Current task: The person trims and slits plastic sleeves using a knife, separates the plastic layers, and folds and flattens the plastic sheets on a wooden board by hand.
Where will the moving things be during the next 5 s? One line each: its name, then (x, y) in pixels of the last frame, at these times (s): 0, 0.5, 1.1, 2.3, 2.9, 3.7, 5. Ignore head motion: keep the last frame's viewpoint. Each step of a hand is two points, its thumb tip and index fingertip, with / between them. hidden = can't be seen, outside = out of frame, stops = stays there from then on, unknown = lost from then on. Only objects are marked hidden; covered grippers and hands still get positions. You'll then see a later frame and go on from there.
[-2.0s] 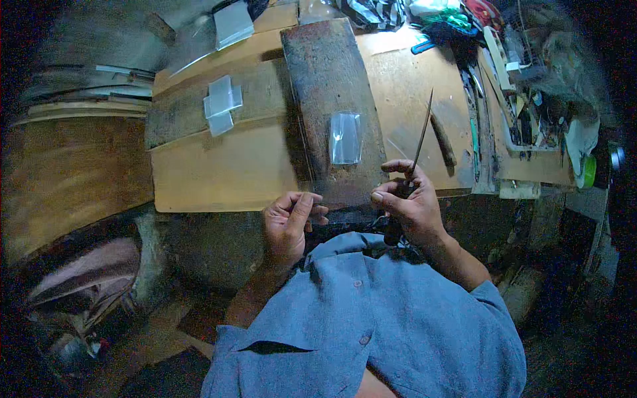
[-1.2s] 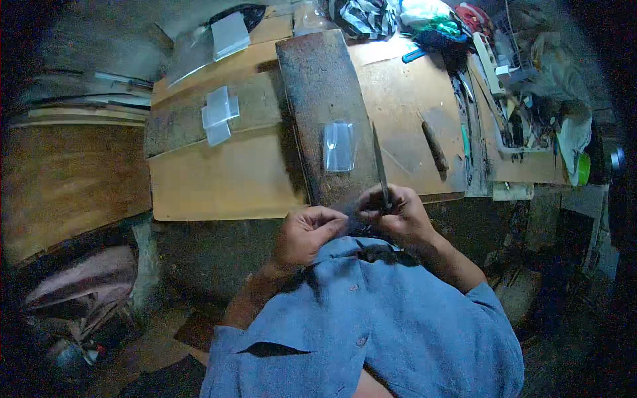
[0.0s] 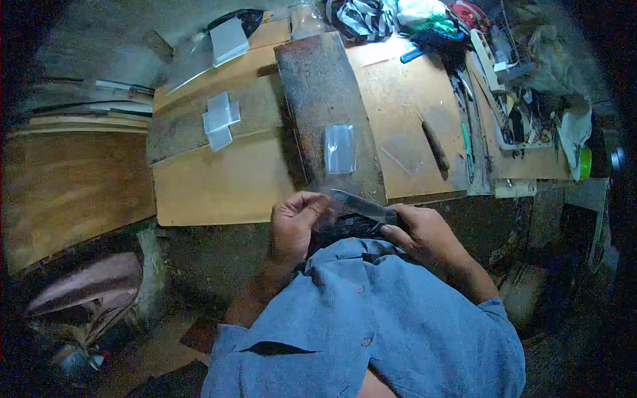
long dark-handled knife: (370, 210) (357, 202) (346, 193) (382, 177) (368, 208) (342, 218) (409, 125)
clear plastic sleeve: (333, 199) (363, 213) (369, 217) (326, 181) (336, 202) (347, 223) (437, 123)
left hand: (321, 196)/(327, 200) (346, 231)/(348, 236) (346, 240)/(340, 240) (314, 185)/(321, 198) (327, 210)/(331, 215) (352, 247)/(352, 247) (318, 203)/(318, 199)
right hand: (388, 229)/(393, 218) (381, 219)/(383, 199) (362, 234)/(355, 216) (393, 204)/(392, 194) (394, 228)/(396, 210) (374, 228)/(374, 213) (403, 149)/(415, 136)

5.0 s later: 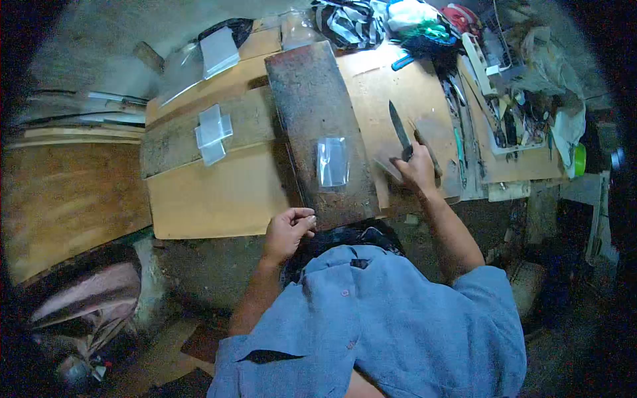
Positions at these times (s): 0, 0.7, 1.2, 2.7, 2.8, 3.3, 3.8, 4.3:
long dark-handled knife: (401, 134) (402, 143) (367, 189) (417, 178) (424, 183) (408, 208) (396, 222) (397, 219)
clear plastic sleeve: (390, 162) (396, 175) (362, 222) (348, 206) (350, 207) (350, 211) (344, 210) (331, 207)
left hand: (312, 217)/(312, 212) (328, 220)/(328, 212) (351, 221)/(351, 218) (326, 219)/(313, 194) (324, 219)/(313, 194) (328, 217)/(315, 191) (320, 214)/(307, 191) (305, 212)/(298, 188)
right hand: (395, 159)/(407, 145) (403, 167)/(406, 161) (375, 230)/(378, 220) (376, 219)/(383, 184) (383, 222)/(386, 188) (384, 213)/(384, 192) (370, 229)/(370, 210) (364, 224)/(368, 203)

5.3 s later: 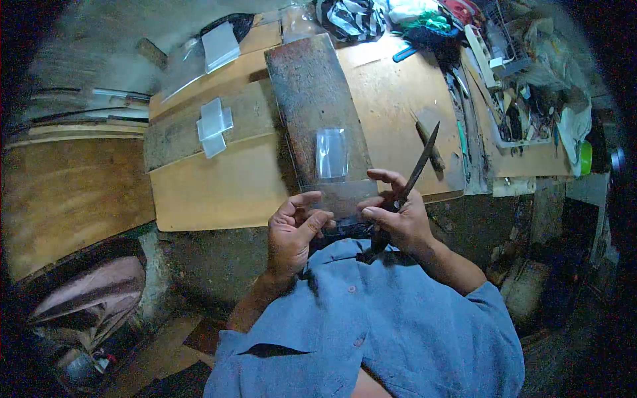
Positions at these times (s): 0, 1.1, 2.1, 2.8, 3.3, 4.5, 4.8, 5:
long dark-handled knife: (412, 181) (406, 187) (360, 206) (394, 160) (399, 161) (408, 172) (388, 172) (376, 169)
clear plastic sleeve: (340, 199) (364, 213) (351, 206) (342, 222) (348, 203) (349, 218) (335, 221) (329, 223)
left hand: (325, 214)/(318, 194) (351, 210)/(356, 220) (348, 226)/(349, 224) (343, 216)/(346, 218) (327, 206)/(327, 205) (309, 209)/(320, 216) (296, 215)/(307, 223) (290, 220)/(301, 229)
right hand: (366, 213)/(370, 173) (376, 213)/(375, 183) (386, 225)/(380, 197) (381, 205)/(378, 187) (367, 197)/(368, 178) (377, 201)/(379, 179) (363, 201)/(360, 180) (353, 201)/(350, 182)

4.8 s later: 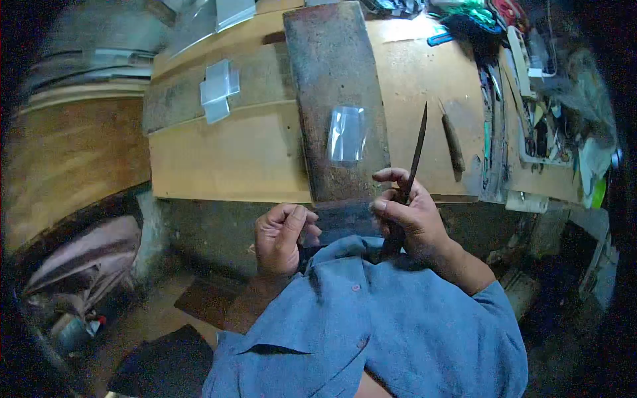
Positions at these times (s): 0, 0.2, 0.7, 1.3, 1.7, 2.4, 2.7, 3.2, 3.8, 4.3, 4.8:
long dark-handled knife: (412, 174) (399, 168) (404, 166) (413, 165) (419, 164) (425, 174) (386, 217) (375, 201) (426, 147) (418, 160) (415, 164)
clear plastic sleeve: (343, 220) (337, 221) (343, 222) (350, 219) (356, 218) (365, 193) (337, 182) (345, 190) (344, 203) (352, 211) (349, 205)
left hand: (299, 207)/(311, 216) (291, 211)/(303, 222) (299, 207)/(307, 216) (305, 199)/(314, 210) (316, 202)/(326, 209) (339, 195)/(342, 203) (311, 175)/(316, 180) (333, 202)/(336, 201) (330, 239)/(330, 239) (330, 221)/(330, 222) (316, 202)/(318, 205)
right hand: (379, 204)/(378, 176) (367, 202)/(366, 176) (374, 202)/(373, 175) (383, 196)/(382, 173) (386, 203)/(385, 175) (394, 213)/(397, 177) (409, 247)/(406, 212) (396, 233)/(396, 204) (433, 175)/(437, 156) (386, 206)/(389, 173) (383, 203)/(389, 177)

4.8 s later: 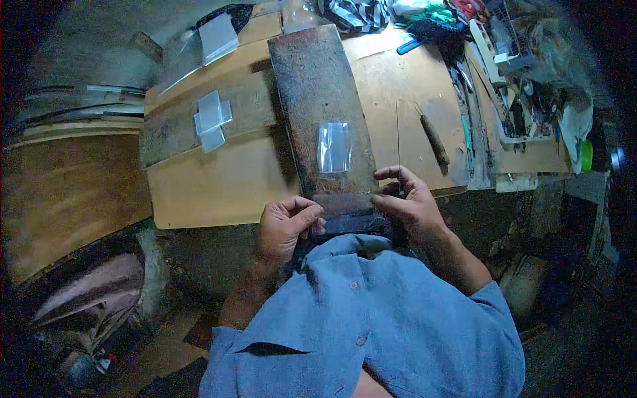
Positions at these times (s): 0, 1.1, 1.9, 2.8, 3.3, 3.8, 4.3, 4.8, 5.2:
long dark-handled knife: (399, 159) (383, 144) (384, 92) (387, 150) (407, 102) (400, 30) (388, 20) (392, 20) (385, 21)
clear plastic sleeve: (346, 209) (339, 193) (334, 159) stops
bunch of clear plastic sheets: hidden hidden hidden hidden hidden (378, 43) (369, 41) (368, 44) (364, 47)
left hand: (317, 207)/(319, 210) (312, 200)/(316, 203) (318, 208)/(319, 207) (343, 210)/(335, 191) (342, 213)/(335, 199) (336, 216)/(327, 201) stops
right hand: (377, 198)/(379, 175) (363, 179)/(369, 152) (380, 115)/(387, 100) (384, 177)/(389, 164) (404, 122)/(410, 122) (392, 45)/(406, 44) (381, 39)/(390, 35) (388, 37)/(401, 33) (385, 38)/(391, 37)

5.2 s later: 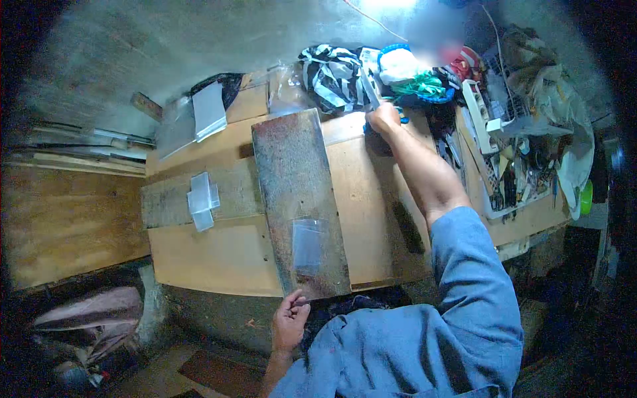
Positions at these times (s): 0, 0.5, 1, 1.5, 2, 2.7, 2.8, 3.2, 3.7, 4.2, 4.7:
long dark-handled knife: (371, 94) (402, 145) (420, 170) (422, 212) (424, 177) (417, 255) (420, 257) (431, 214) (430, 161) (390, 137) (403, 174)
bunch of clear plastic sheets: (348, 125) (367, 171) (387, 189) (389, 224) (398, 185) (392, 178) (392, 178) (392, 178) (392, 178) (386, 178) (391, 191)
clear plastic sheet: hidden hidden hidden (383, 249) (373, 243) (373, 285) (373, 287) (394, 250) (407, 207) (404, 211) (404, 211)
left hand: (307, 306)/(300, 291) (314, 304)/(307, 287) (339, 292)/(334, 275) (370, 242)/(369, 241) (354, 248)/(357, 250) (356, 288)/(360, 291) (355, 290)/(358, 293) (346, 291)/(348, 290) (336, 290)/(338, 288) (331, 289)/(334, 287) (330, 282)/(331, 275)
right hand: (371, 113)/(378, 111) (384, 172)/(390, 166) (401, 191)/(403, 186) (405, 234)/(406, 227) (411, 193)/(409, 192) (393, 285)/(391, 285) (394, 287)/(392, 288) (412, 235)/(413, 240) (426, 184)/(432, 173) (397, 160)/(401, 155) (392, 205)/(398, 198)

